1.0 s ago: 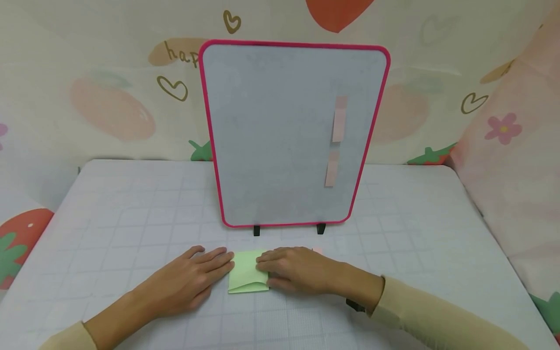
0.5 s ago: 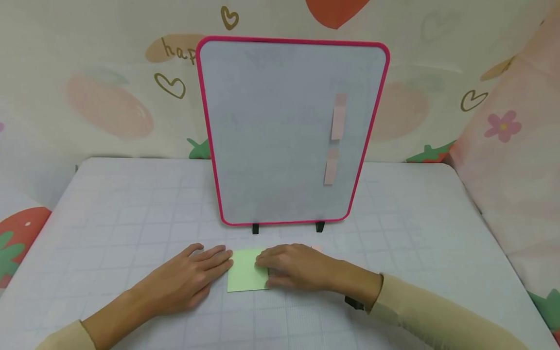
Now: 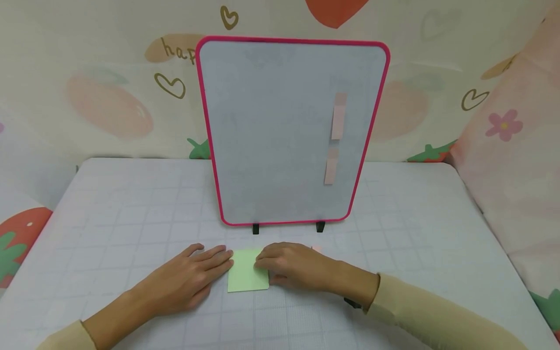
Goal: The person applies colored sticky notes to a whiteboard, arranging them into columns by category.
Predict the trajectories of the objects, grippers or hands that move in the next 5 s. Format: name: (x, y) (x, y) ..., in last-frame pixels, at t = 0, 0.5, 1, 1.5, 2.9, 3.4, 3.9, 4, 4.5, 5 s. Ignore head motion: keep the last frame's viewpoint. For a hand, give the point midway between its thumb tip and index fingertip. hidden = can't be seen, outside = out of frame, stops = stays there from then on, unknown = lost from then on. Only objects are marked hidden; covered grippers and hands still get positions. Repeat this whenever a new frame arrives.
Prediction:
green square sticky note: (247, 270) (247, 270) (246, 270) (246, 268) (247, 260) (245, 261) (246, 252) (246, 251) (248, 242) (250, 228)
right hand: (261, 268) (261, 268) (261, 268) (263, 266) (264, 255) (261, 256) (262, 245) (262, 243) (264, 232) (268, 217)

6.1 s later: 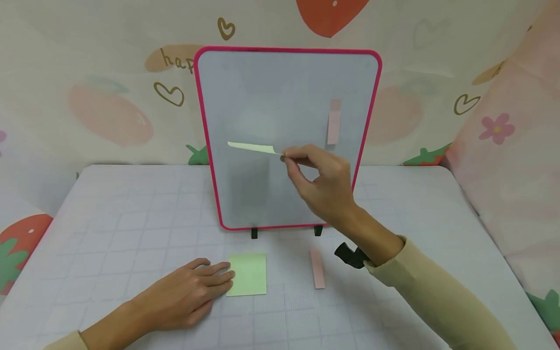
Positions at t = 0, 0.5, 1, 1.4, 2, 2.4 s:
green square sticky note: (254, 148) (271, 119) (274, 112) (273, 110) (271, 116) hidden
right hand: (282, 160) (296, 142) (296, 135) stops

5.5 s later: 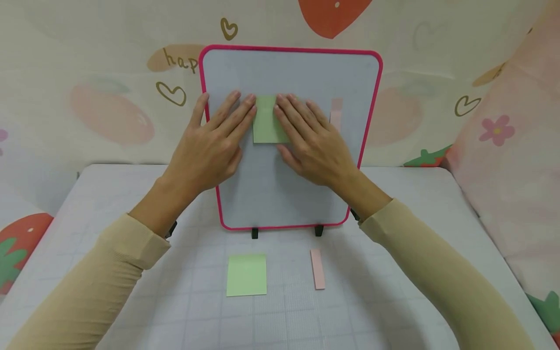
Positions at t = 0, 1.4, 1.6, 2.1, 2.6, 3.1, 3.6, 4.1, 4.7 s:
left hand: (247, 129) (249, 129) (248, 131) (237, 165) (227, 229) (226, 266) (225, 267) (223, 269) unknown

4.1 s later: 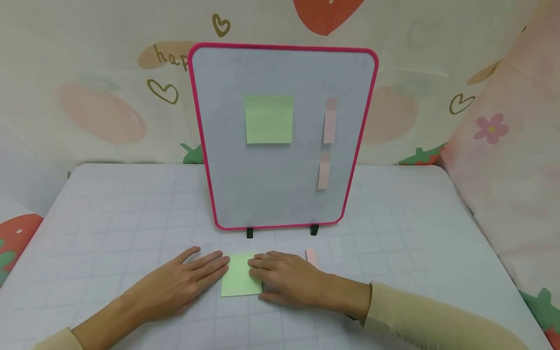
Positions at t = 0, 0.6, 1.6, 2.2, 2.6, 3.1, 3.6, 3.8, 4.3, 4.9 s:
green square sticky note: (242, 275) (241, 274) (240, 271) (238, 263) (239, 257) (250, 232) (252, 202) (250, 197) (257, 183) (264, 166)
right hand: (253, 278) (253, 276) (260, 273) (255, 257) (256, 246) (264, 227) (268, 205) (267, 202) (272, 192) (278, 178)

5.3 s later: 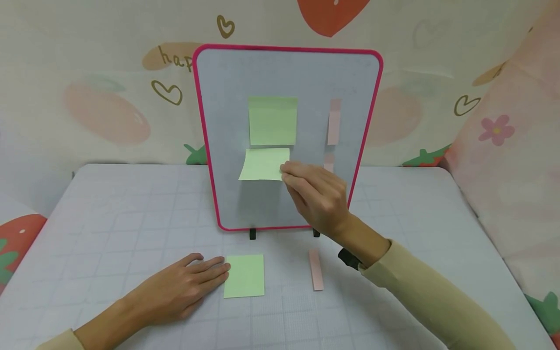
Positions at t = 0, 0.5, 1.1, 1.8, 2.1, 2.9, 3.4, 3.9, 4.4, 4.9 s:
left hand: (220, 275) (219, 275) (220, 274) (230, 243) (244, 191) (243, 177) stops
right hand: (280, 178) (281, 182) (282, 186) (282, 186) (281, 185) (268, 183) unknown

